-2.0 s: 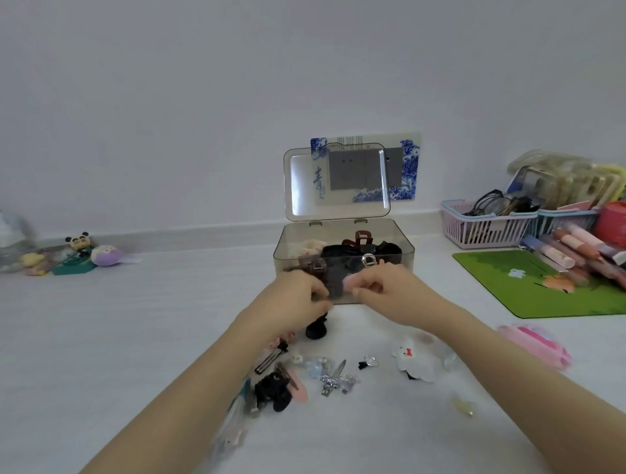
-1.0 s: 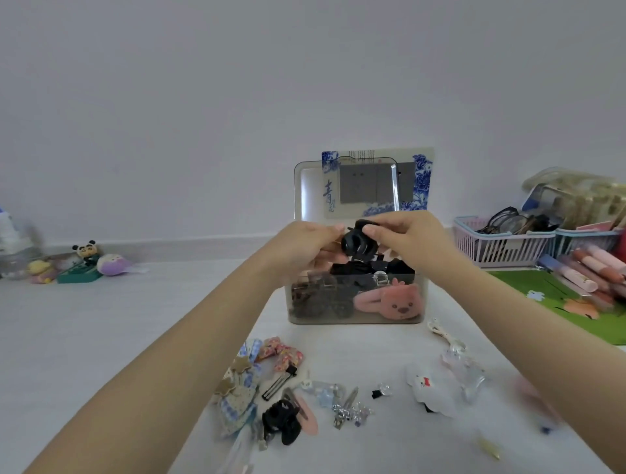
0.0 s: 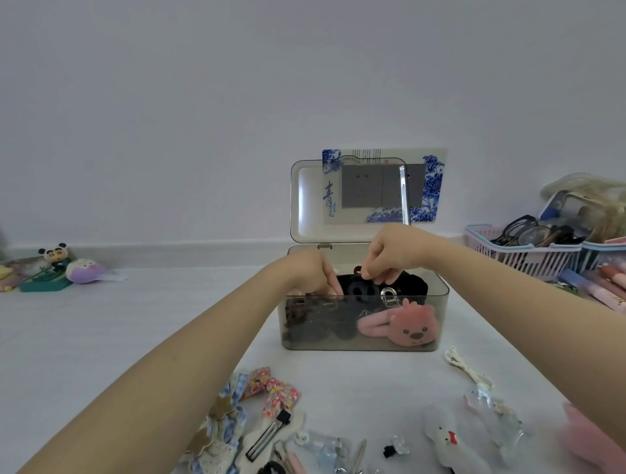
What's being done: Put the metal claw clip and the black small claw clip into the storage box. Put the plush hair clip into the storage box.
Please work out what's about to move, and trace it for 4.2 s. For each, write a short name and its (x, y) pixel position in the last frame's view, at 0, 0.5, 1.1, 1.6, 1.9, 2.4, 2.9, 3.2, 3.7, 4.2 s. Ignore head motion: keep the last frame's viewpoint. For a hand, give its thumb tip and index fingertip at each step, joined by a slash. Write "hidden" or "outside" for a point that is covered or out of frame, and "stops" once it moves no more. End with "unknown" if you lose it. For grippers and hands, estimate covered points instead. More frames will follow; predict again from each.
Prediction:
pink plush hair clip: (593, 438) (593, 438) (593, 438) (593, 438) (586, 431) (576, 419) (565, 407) (513, 448) (400, 370) (385, 353)
white plush clip with red bow: (453, 445) (453, 445) (453, 445) (453, 445) (453, 445) (453, 445) (453, 445) (453, 445) (454, 443) (442, 388)
left hand: (334, 292)/(342, 291) (334, 291)/(346, 304) (351, 272)/(354, 279) (351, 261)/(364, 272) (393, 377)/(393, 379) (432, 463)/(425, 423) (447, 456)/(440, 417) (459, 399)/(472, 396) (386, 357)/(384, 340) (361, 346)/(359, 298)
right hand: (365, 275)/(365, 276) (370, 288)/(369, 286) (365, 285)/(361, 284) (387, 271)/(375, 269) (419, 385)/(404, 389) (507, 402)/(495, 359) (514, 404)/(517, 354) (444, 466)/(459, 348) (444, 450)/(432, 405) (454, 422)/(429, 379)

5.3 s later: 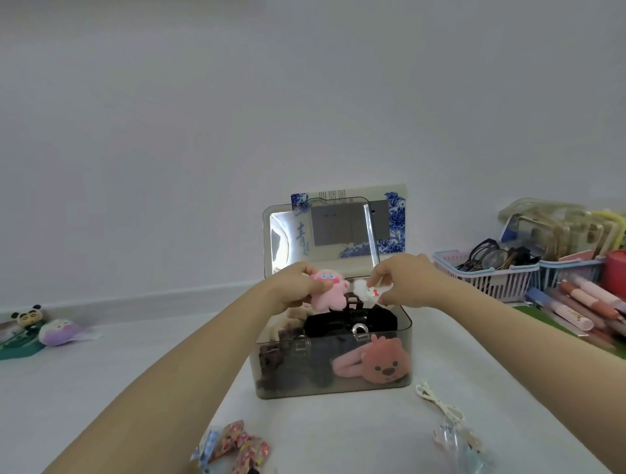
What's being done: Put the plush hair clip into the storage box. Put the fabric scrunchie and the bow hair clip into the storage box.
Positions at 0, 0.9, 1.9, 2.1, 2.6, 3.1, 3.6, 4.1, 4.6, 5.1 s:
pink plush hair clip: (330, 290) (303, 282) (276, 319) (275, 320) (266, 324) stops
white plush clip with red bow: (369, 292) (348, 286) (323, 295) (320, 298) (310, 307) stops
blue gingham bow with star: (191, 467) (191, 467) (191, 467) (191, 467) (191, 467) (191, 467) (190, 460) (179, 438) (170, 398) (239, 342)
blue gingham bow with star: outside outside outside outside outside outside outside outside (188, 447) (266, 359)
left hand: (333, 284)/(321, 280) (305, 289)/(299, 268) (276, 301)/(276, 297) (274, 298)/(277, 305) (290, 297)/(303, 299) (267, 319)/(287, 320) (220, 464)/(215, 435) (201, 420)/(185, 413) (190, 397)/(188, 399) (257, 352)/(264, 331)
right hand: (376, 297)/(366, 283) (354, 288)/(345, 280) (330, 298)/(322, 289) (327, 301)/(321, 292) (326, 307)/(316, 301) (303, 324)/(285, 309) (250, 468)/(235, 449) outside (172, 469)/(185, 431) (263, 357)/(255, 325)

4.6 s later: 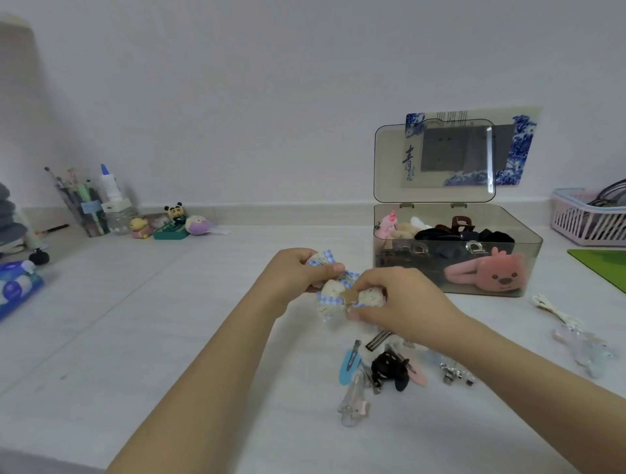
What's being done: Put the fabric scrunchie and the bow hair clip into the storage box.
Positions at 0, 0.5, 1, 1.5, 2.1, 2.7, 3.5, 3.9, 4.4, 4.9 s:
blue gingham bow with star: (326, 266) (398, 224) (426, 183) (416, 211) (423, 220) (421, 219) stops
blue gingham bow with star: (348, 297) (414, 243) (438, 193) (423, 222) (425, 228) (424, 225) stops
pink floral bow clip: (371, 311) (371, 311) (371, 311) (371, 311) (371, 311) (371, 311) (381, 318) (419, 296) (431, 324) (447, 235)
white cloud-shaped alligator clip: (379, 338) (379, 338) (379, 338) (379, 338) (379, 338) (379, 338) (379, 338) (379, 338) (386, 332) (426, 246)
left hand: (341, 267)/(333, 272) (411, 235)/(412, 221) (440, 184)/(429, 184) (424, 217)/(408, 199) (419, 221)/(426, 221) (439, 212)/(437, 204) (380, 312)/(386, 305) (395, 349)/(399, 322) (383, 335)/(395, 314) (415, 241)/(418, 249)
right hand: (343, 307)/(344, 287) (420, 238)/(408, 214) (438, 182)/(435, 171) (421, 217)/(422, 210) (429, 228)/(425, 221) (439, 215)/(431, 203) (378, 313)/(389, 327) (419, 288)/(416, 281) (400, 319)/(396, 322) (445, 247)/(447, 239)

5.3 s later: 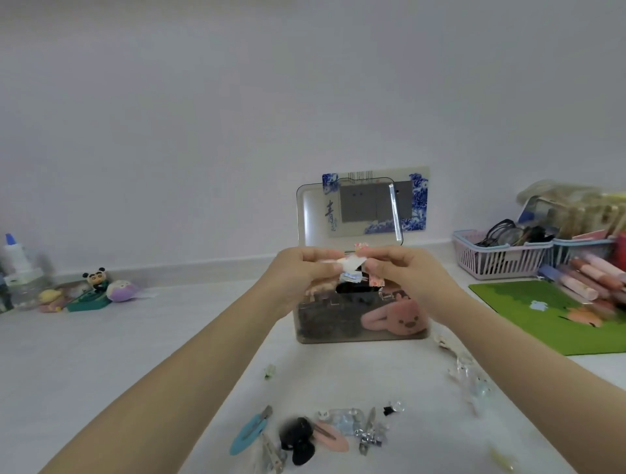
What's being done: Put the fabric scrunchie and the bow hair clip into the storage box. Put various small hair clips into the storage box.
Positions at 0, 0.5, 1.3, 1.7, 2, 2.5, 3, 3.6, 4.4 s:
pink floral bow clip: (372, 269) (353, 269) (346, 274) stops
white cloud-shaped alligator clip: (350, 264) (341, 286) (335, 286) stops
cream knot hair clip: (445, 346) (445, 346) (445, 346) (453, 344) (459, 343) (469, 341) (466, 359) (424, 260) (382, 273)
clear clip with pink star: (464, 370) (464, 370) (464, 370) (467, 370) (461, 347) (463, 347) (416, 339) (380, 258) (354, 300)
clear pale blue hair clip: (477, 388) (477, 388) (477, 388) (477, 388) (477, 388) (477, 388) (461, 380) (407, 266) (376, 299)
left hand: (340, 270)/(344, 258) (334, 286)/(333, 281) (383, 287)/(383, 287) (476, 370)/(462, 345) (484, 374)/(461, 349) (472, 356)/(462, 350) (420, 334)/(419, 346) (387, 259)/(380, 264) (359, 288)/(365, 289)
right hand: (365, 262)/(354, 251) (356, 273)/(353, 266) (398, 277)/(387, 273) (456, 346)/(455, 352) (468, 356)/(468, 361) (473, 341)/(474, 347) (456, 385)/(436, 364) (402, 266)/(418, 279) (371, 286)/(390, 284)

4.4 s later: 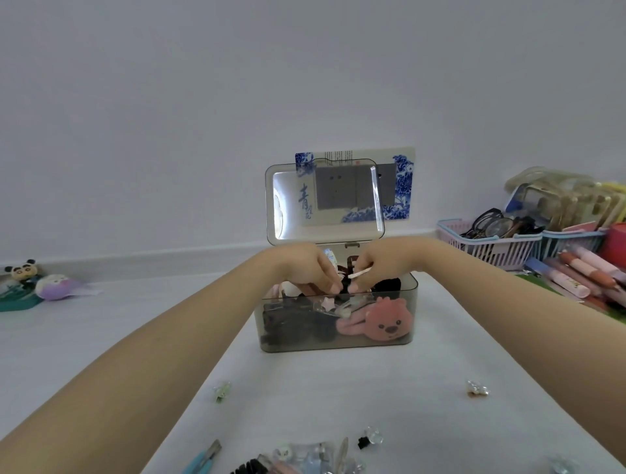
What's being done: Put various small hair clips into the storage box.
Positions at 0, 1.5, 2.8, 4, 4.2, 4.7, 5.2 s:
cream knot hair clip: (360, 273) (355, 291) stops
tiny black and clear claw clips: (369, 439) (369, 439) (398, 404) (307, 394) (312, 398) (347, 392) (529, 454)
silver ornament hair clip: hidden (325, 468) (340, 438) (300, 385) (305, 390) (345, 383) (530, 445)
tiny lilac claw clip: hidden hidden (391, 397) (310, 381) (313, 386) hidden hidden
tiny green claw clip: (222, 391) (222, 391) (222, 391) hidden hidden (346, 367) (524, 431)
left hand: (333, 289)/(340, 289) (321, 471)/(324, 429) (343, 463)/(341, 418) (235, 392)/(237, 371) (244, 391)/(244, 393) (294, 383)/(295, 379) outside/(481, 438)
right hand: (347, 287)/(369, 285) outside/(316, 421) (388, 372)/(365, 376) (303, 351)/(279, 365) (304, 355)/(280, 370) (339, 350)/(322, 355) (531, 402)/(501, 407)

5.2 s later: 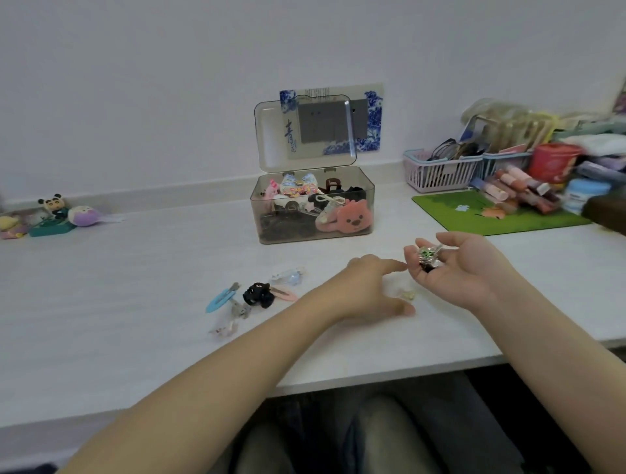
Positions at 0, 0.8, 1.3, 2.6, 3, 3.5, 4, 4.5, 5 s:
tiny black and clear claw clips: (427, 266) (485, 259) (474, 260) hidden hidden hidden hidden hidden hidden
silver ornament hair clip: (427, 259) (487, 254) (474, 255) (401, 213) (345, 159) hidden hidden hidden hidden
tiny green claw clip: (426, 254) (492, 248) (477, 249) hidden hidden hidden hidden hidden hidden
tiny yellow claw clip: (406, 294) (480, 243) (467, 247) (396, 209) hidden hidden hidden hidden hidden
tiny orange claw clip: (412, 252) (412, 252) (466, 241) (393, 207) hidden hidden hidden hidden hidden
tiny blue claw clip: (451, 277) (451, 277) (451, 277) (408, 213) (349, 160) hidden hidden hidden hidden
clear clip with blue star: (289, 278) (289, 278) (289, 278) (289, 278) (289, 278) (289, 278) (289, 278) (291, 276) (299, 262)
left hand: (414, 308)/(404, 266) (418, 251)/(412, 234) (470, 237)/(469, 232) (387, 188)/(392, 194) (297, 159)/(309, 160) (302, 181)/(303, 182) (290, 169)/(296, 170) (283, 281)/(285, 262) (272, 293)/(279, 275)
right hand: (429, 233)/(410, 235) (492, 226)/(472, 228) (476, 228)/(444, 233) (390, 196)/(387, 196) (332, 150)/(328, 155) (320, 190)/(319, 192) (314, 173)/(307, 173) (282, 284)/(269, 266) (287, 262)/(279, 257)

